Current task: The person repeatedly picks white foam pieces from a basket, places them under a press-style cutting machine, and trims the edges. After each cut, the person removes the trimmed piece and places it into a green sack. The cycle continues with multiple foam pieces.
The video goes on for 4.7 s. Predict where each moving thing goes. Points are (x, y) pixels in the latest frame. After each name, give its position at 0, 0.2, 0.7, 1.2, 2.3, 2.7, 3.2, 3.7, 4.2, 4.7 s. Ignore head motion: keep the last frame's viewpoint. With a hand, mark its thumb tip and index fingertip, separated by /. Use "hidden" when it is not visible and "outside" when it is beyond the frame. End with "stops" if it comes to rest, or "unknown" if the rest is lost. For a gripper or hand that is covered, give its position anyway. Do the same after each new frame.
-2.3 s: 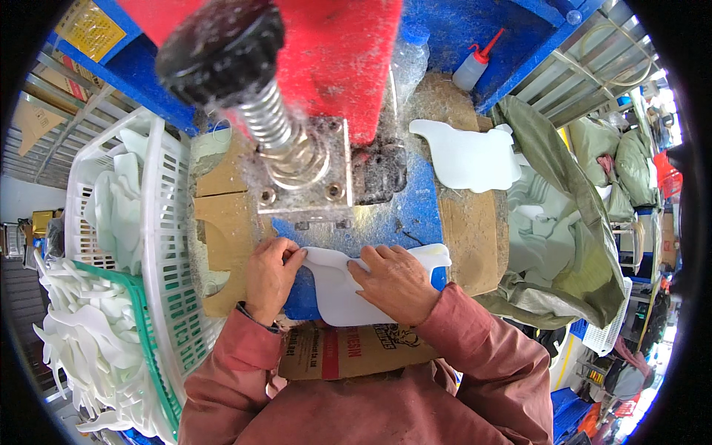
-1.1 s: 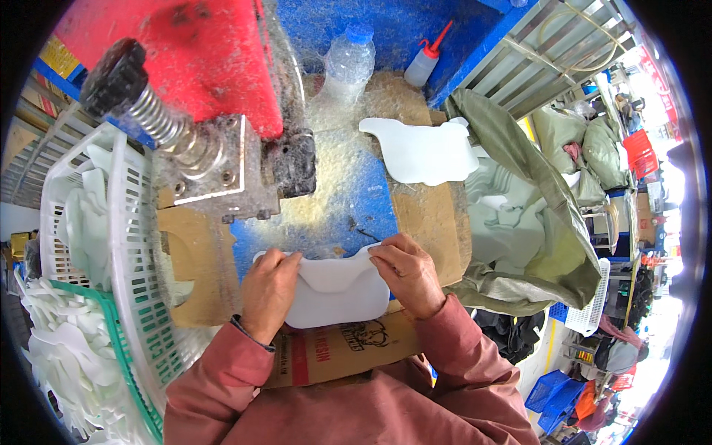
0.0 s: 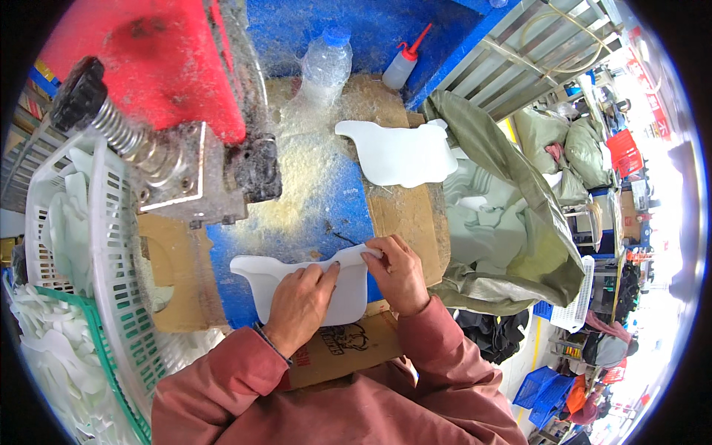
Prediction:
white foam panel with edge strip: (317, 289) (317, 287) (316, 288) (317, 287) (311, 272) (308, 260) (310, 266) (316, 286) (274, 288) (283, 294)
left hand: (328, 287)/(335, 267) (329, 287)/(334, 266) (330, 290)/(334, 266) (332, 287)/(335, 265) (314, 278)/(316, 253) (316, 277)/(321, 254) (310, 279)/(311, 254) (290, 313)/(289, 299) (224, 327)/(222, 301) (225, 329)/(224, 305)
right hand: (366, 258)/(369, 247) (371, 258)/(373, 250) (377, 255)/(376, 249) (378, 247)/(378, 244) (359, 228)/(365, 226) (331, 234)/(342, 233) (343, 248)/(345, 245) (347, 334)/(329, 330) (352, 328)/(341, 320) (366, 331)/(356, 322)

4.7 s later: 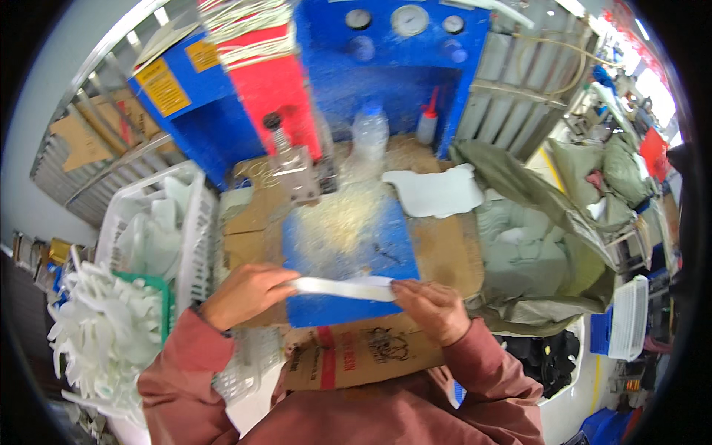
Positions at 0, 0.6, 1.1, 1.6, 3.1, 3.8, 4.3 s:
white foam panel with edge strip: (343, 288) (299, 277) (143, 204) (160, 232) hidden hidden hidden
white foam panel: (436, 191) (436, 191) (436, 191) (435, 188) (272, 273) (287, 257) (313, 243)
left hand: (293, 295)/(296, 276) (262, 288)/(266, 257) (113, 240)/(107, 209) (129, 227)/(125, 205) (239, 290)/(231, 262) (250, 275)/(246, 245) (272, 254)/(268, 231)
right hand: (406, 306)/(397, 291) (373, 289)/(363, 267) (416, 219)/(417, 192) (425, 211)/(421, 201) (323, 259)/(321, 228) (341, 244)/(341, 215) (366, 230)/(370, 203)

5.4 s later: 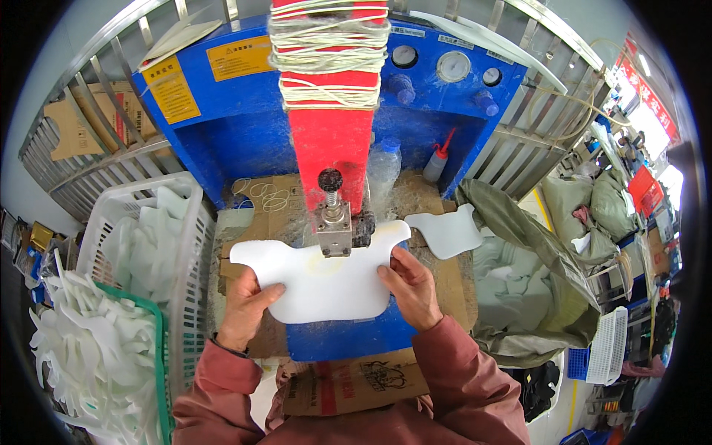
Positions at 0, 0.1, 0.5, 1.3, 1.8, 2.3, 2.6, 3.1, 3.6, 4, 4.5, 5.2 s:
white foam panel: (325, 283) (330, 285) (347, 287) (379, 295) (400, 300) (402, 307) (381, 318) (365, 327) (362, 330) (358, 339) (356, 332) (356, 332)
curved white foam strip: hidden hidden hidden hidden hidden hidden (102, 342) (102, 342) (101, 318) (50, 326) (296, 346) (327, 350)
left hand: (281, 288)/(277, 259) (285, 289)/(280, 262) (301, 292)/(299, 268) (338, 297)/(337, 272) (359, 302)/(360, 273) (364, 314)/(364, 293) (313, 345)/(308, 318) (106, 328)/(76, 309) (106, 319)/(81, 296) (55, 318)/(23, 300) (306, 359)/(294, 317) (294, 340)/(297, 323)
right hand: (378, 270)/(379, 252) (383, 273)/(383, 255) (401, 279)/(400, 260) (435, 293)/(431, 271) (451, 299)/(450, 280) (454, 310)/(450, 293) (431, 312)/(430, 303) (421, 314)/(419, 304) (420, 323)/(415, 312) (409, 314)/(401, 307) (345, 377)/(321, 354) (355, 380)/(339, 360)

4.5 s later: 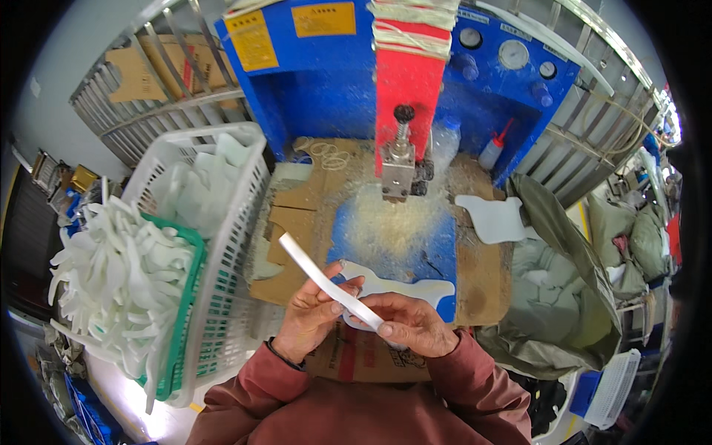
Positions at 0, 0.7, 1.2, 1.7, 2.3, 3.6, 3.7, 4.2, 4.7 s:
white foam panel: (395, 296) (395, 296) (381, 302) (378, 303) (379, 306) (393, 308) stops
curved white foam strip: (334, 289) (360, 307) (379, 290) (382, 292) (383, 295) (395, 296) (397, 295) (397, 295) (385, 290)
left hand: (340, 305)/(338, 262) (329, 292)/(336, 277) (334, 280)/(336, 269) (339, 272)/(337, 264) (341, 272)/(337, 269) (379, 295)/(387, 277) (385, 304)/(392, 281) (387, 308)/(394, 279) (405, 304)/(415, 290)
right hand: (375, 330)/(356, 304) (380, 343)/(370, 318) (393, 323)/(384, 298) (391, 312)/(385, 289) (389, 315)/(385, 292) (434, 296)/(434, 286) (435, 292)/(435, 282) stops

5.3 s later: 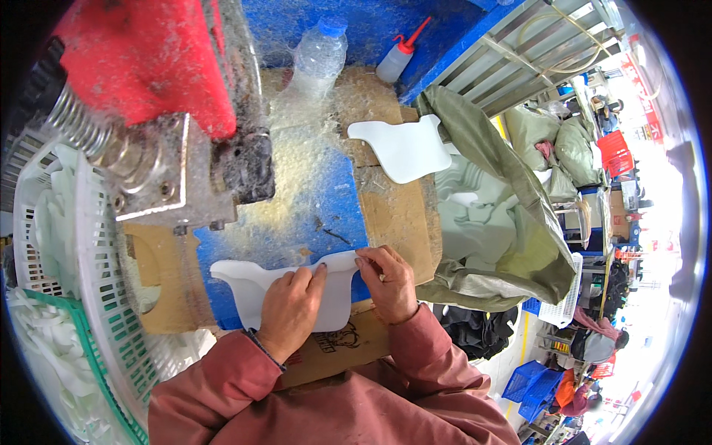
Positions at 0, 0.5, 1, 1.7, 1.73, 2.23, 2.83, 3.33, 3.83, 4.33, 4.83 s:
white foam panel: (298, 295) (297, 294) (294, 291) (324, 262) (323, 262) (296, 287) (241, 304) (173, 290) (26, 262) (55, 232) (55, 232)
curved white foam strip: (285, 277) (286, 275) (281, 274) (305, 251) (305, 251) (287, 276) (250, 308) (177, 285) hidden hidden hidden
white foam panel: (405, 149) (405, 149) (405, 149) (405, 149) (405, 149) (405, 149) (405, 149) (405, 149) (388, 150) (427, 167) (299, 285)
left hand: (315, 290)/(320, 269) (313, 290)/(322, 266) (316, 287)/(324, 265) (328, 257)/(328, 235) (327, 257)/(328, 234) (289, 283)/(284, 244) (195, 326)/(192, 289) (91, 296)/(87, 255) unknown
right hand: (360, 262)/(361, 254) (361, 257)/(364, 254) (362, 252)/(370, 247) (353, 242)/(360, 238) (352, 241)/(359, 237) (335, 283)/(323, 270) (320, 322)/(306, 303) (259, 302)/(237, 253) (423, 162)/(441, 156) (462, 191)/(461, 182) (369, 295)/(356, 274)

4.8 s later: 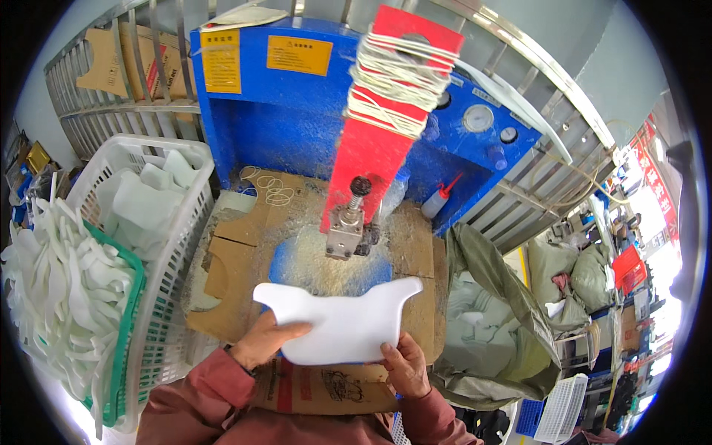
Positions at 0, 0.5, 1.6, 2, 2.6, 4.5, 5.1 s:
white foam panel: (338, 325) (280, 307) (290, 286) (317, 283) (314, 276) (360, 300) (380, 315)
left hand: (310, 329)/(312, 307) (242, 311)/(244, 282) (251, 286)/(253, 260) (279, 281)/(282, 260) (269, 270)/(275, 241) (319, 292)/(325, 267) (345, 303)/(351, 280)
right hand: (385, 344)/(379, 331) (337, 301)/(335, 283) (346, 285)/(348, 266) (373, 281)/(376, 267) (372, 271)/(373, 259) (417, 303)/(416, 286) (433, 317)/(434, 300)

